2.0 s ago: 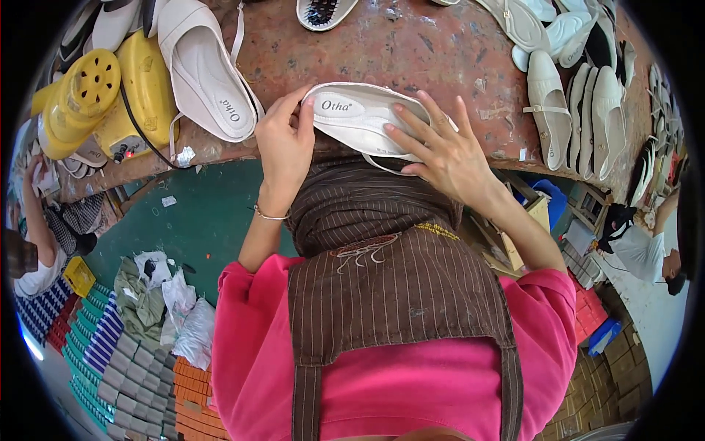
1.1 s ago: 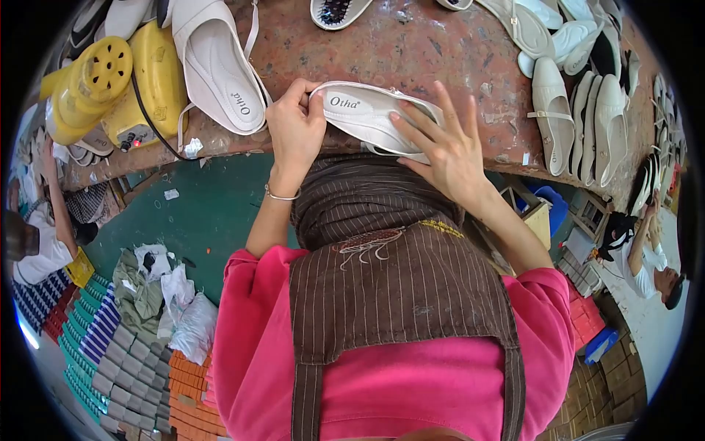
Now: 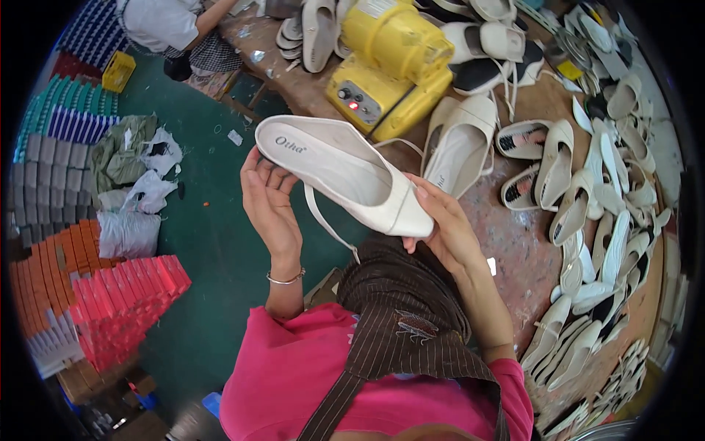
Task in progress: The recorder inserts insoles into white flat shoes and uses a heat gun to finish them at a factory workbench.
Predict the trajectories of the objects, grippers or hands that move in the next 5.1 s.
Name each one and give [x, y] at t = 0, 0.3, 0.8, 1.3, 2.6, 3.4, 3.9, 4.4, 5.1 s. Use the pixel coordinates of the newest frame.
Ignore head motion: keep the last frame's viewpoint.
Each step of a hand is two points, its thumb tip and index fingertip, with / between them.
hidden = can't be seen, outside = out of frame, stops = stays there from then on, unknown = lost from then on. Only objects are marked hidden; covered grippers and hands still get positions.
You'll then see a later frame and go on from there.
white slingback flat shoe: [347, 176] [316, 129] [287, 94] [376, 147] [506, 199] [511, 209] [563, 228] hidden hidden
left hand: [246, 170]/[263, 143] [222, 132]/[233, 110] [194, 104]/[208, 84] [239, 145]/[272, 116] [481, 211]/[476, 198] [483, 237]/[485, 196] [462, 240]/[475, 224] [459, 243]/[469, 235] [462, 243]/[470, 235]
right hand: [421, 189]/[398, 179] [388, 136]/[364, 136] [364, 96]/[343, 96] [462, 144]/[445, 126] [475, 246]/[495, 223] [473, 258]/[488, 235] [527, 266]/[535, 251] unknown

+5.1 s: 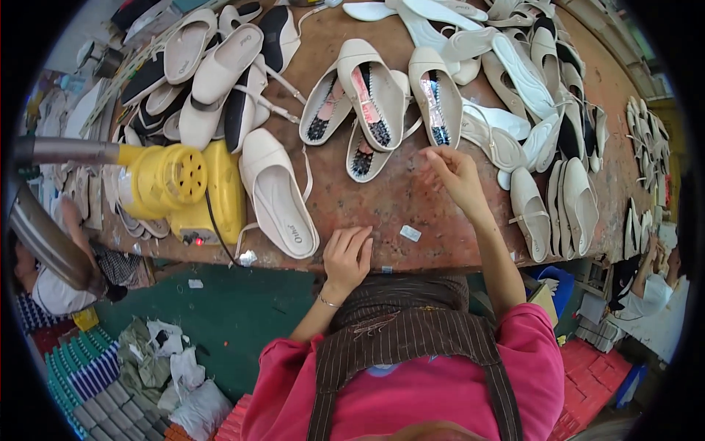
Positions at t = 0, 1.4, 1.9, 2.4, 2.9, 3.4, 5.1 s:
white slingback flat shoe: [371, 94] [384, 150] [401, 226] [394, 234] [391, 238] [384, 237] [422, 203]
white Otha insole: [490, 141] [483, 137] [581, 146] [537, 228] [402, 239] [390, 234] [425, 217]
left hand: [369, 239]/[368, 228] [364, 183]/[356, 167] [345, 234]/[351, 225] [338, 223]/[331, 205] [345, 246]/[330, 225] [350, 239]/[336, 225] [415, 291]/[417, 261]
right hand: [430, 152]/[422, 153] [488, 132]/[489, 126] [588, 154]/[598, 146] [558, 212]/[559, 177] [387, 251]/[381, 239] [375, 245]/[368, 233] [413, 232]/[413, 202]

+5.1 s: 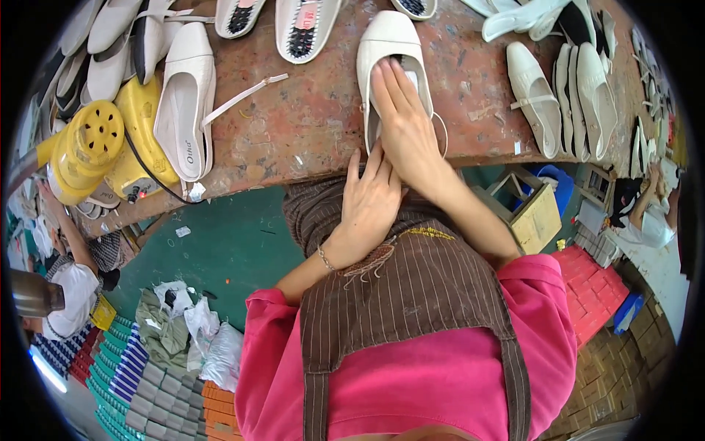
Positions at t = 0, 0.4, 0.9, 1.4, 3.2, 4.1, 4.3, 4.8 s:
white slingback flat shoe: [392, 77] [393, 74] [395, 71] [391, 68] [157, 127] stops
white slingback flat shoe: [306, 24] [306, 24] [306, 24] [306, 24] [306, 24] [328, 119] [295, 138] [307, 135]
white Otha insole: [399, 94] hidden hidden hidden [164, 128] stops
white Otha insole: hidden hidden hidden hidden [568, 104] [501, 70] [360, 119] [322, 132]
white Otha insole: hidden hidden hidden hidden [403, 86] [433, 44] stops
white Otha insole: hidden hidden hidden hidden [453, 50] [453, 75] stops
left hand: [401, 190]/[397, 152] [403, 186]/[400, 149] [399, 177]/[397, 148] [402, 180]/[401, 139] [384, 123]/[384, 84] [288, 162]/[290, 146] [267, 179]/[238, 158] [273, 161]/[253, 152]
right hand: [386, 115]/[379, 76] [386, 93]/[381, 73] [385, 95]/[388, 59] [376, 80]/[377, 67] [605, 120]/[602, 103] [498, 82]/[470, 25] [339, 141]/[315, 123] [292, 160]/[278, 149]

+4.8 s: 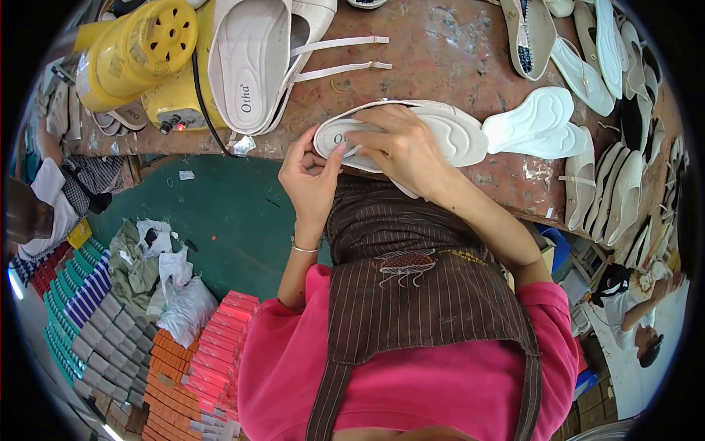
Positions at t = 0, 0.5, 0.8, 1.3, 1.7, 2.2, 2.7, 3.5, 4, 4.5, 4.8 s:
white slingback flat shoe: [251, 61] [251, 61] [251, 61] [251, 61] [251, 61] [251, 61] [251, 61] [269, 55] [269, 60] [251, 79] [278, 47]
white slingback flat shoe: [391, 136] [393, 141] [401, 123] [429, 90] [423, 84] [424, 81] [428, 80] [459, 88] [397, 6] [291, 51] [331, 37]
white slingback flat shoe: [306, 44] [306, 44] [306, 44] [306, 44] [306, 44] [306, 44] [306, 44] [306, 44] [285, 45] [269, 46] [261, 47]
white Otha insole: [249, 66] [249, 66] [249, 66] [249, 66] [249, 66] [249, 66] [249, 66] [273, 75] [271, 77] hidden hidden
white Otha insole: [402, 138] [404, 138] [404, 119] [426, 140] [423, 96] hidden hidden [454, 106] [366, 13] [290, 74] [325, 58]
left hand: [340, 145]/[320, 127] [324, 128]/[324, 127] [333, 135]/[332, 144] [425, 201]/[428, 171] [425, 195]/[426, 161] [427, 192]/[429, 164] [426, 189]/[430, 155] [260, 118]/[266, 106] [255, 115]/[245, 102] [229, 114]/[260, 86] [301, 90]/[273, 78]
right hand: [365, 153]/[357, 137] [370, 163]/[345, 148] [410, 131]/[398, 112] [432, 166]/[429, 146] [419, 117]/[424, 83] [415, 102]/[417, 67] [418, 81]/[424, 68] [467, 130]/[467, 103] [377, 51]/[402, 23] [313, 110]/[348, 58] [336, 105]/[351, 55]

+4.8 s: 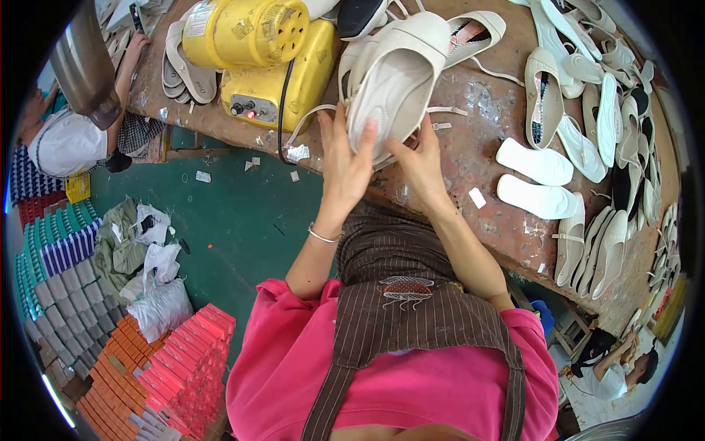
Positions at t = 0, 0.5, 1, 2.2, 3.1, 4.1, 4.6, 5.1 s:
white slingback flat shoe: [361, 79] [395, 72] [276, 162] [186, 142] [157, 163] [164, 127] hidden hidden
white slingback flat shoe: [399, 86] [437, 89] [253, 166] [174, 151] [155, 182] [126, 114] hidden hidden
white slingback flat shoe: [347, 75] [368, 64] [306, 149] [214, 126] [182, 135] [187, 106] hidden hidden
white Otha insole: [388, 101] [415, 120] hidden hidden hidden hidden hidden hidden
left hand: [368, 119]/[339, 105] [412, 149]/[355, 101] [265, 204]/[278, 184] [187, 156]/[197, 137] [171, 162]/[182, 131] [141, 107]/[157, 98] [250, 161]/[255, 159] [441, 134]/[444, 114]
right hand: [388, 140]/[406, 105] [410, 149]/[415, 127] [344, 298]/[308, 270] [453, 148]/[446, 139] [450, 152]/[442, 143] [445, 155]/[438, 143] [452, 163]/[448, 152] [523, 178]/[524, 153]

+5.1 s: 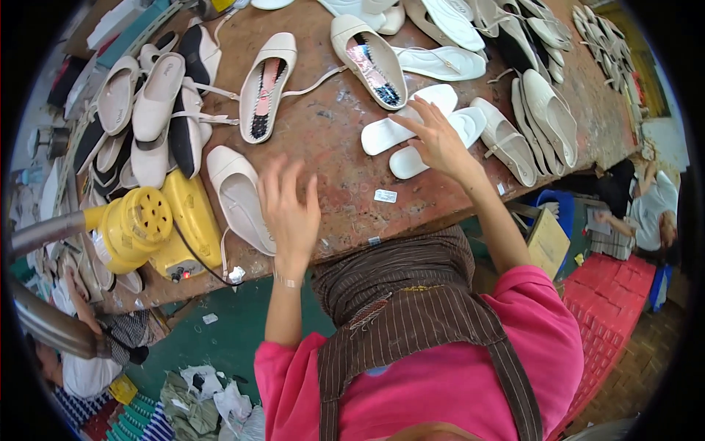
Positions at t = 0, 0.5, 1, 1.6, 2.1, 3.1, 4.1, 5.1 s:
white slingback flat shoe: [267, 88] [273, 88] [346, 208] [334, 217] [337, 216] [344, 208] [338, 175] [339, 174]
white Otha insole: [405, 119] [424, 99] [411, 139] [374, 199] [344, 211] [347, 204] [354, 205] hidden
left hand: [311, 179]/[299, 163] [276, 125]/[269, 122] [322, 253]/[322, 242] [308, 239]/[287, 232] [311, 235]/[288, 230] [294, 233]/[291, 237] [397, 246]/[386, 223] [391, 242]/[380, 221]
right hand: [419, 138]/[400, 118] [451, 95]/[446, 83] [447, 143]/[429, 113] [383, 205]/[356, 191] [340, 224]/[324, 216] [351, 221]/[332, 212] [364, 222]/[352, 211] [332, 182]/[330, 169]

